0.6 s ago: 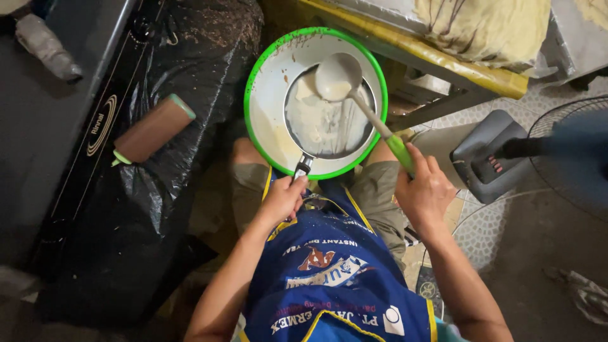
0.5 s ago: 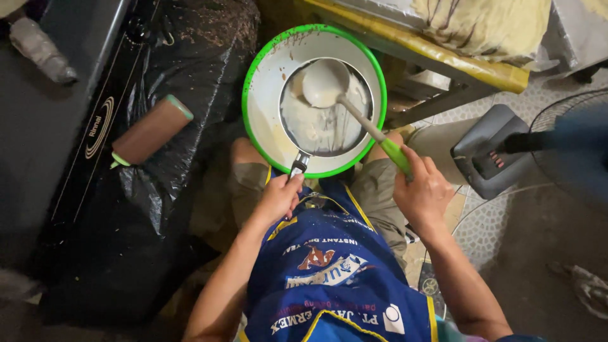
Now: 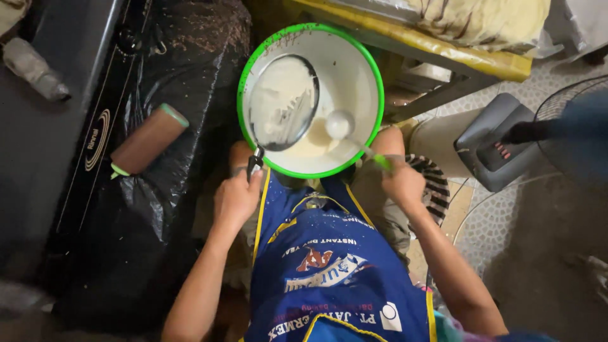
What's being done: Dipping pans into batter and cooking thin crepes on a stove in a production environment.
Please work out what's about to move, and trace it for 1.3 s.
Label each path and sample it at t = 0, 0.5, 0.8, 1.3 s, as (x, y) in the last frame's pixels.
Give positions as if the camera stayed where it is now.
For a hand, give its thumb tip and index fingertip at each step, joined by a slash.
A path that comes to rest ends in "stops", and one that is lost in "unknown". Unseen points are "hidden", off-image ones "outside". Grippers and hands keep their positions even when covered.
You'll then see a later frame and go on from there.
frying pan with black handle: (283, 103) (278, 75) (277, 49) outside
ladle with green handle: (356, 143) (340, 154) (332, 153) (308, 176)
left hand: (259, 169)/(251, 182) (274, 161)/(279, 176) (275, 150)/(284, 168) (127, 254)/(147, 264)
right hand: (387, 172)/(391, 162) (364, 182)/(360, 168) (354, 182)/(355, 168) (137, 82)/(141, 71)

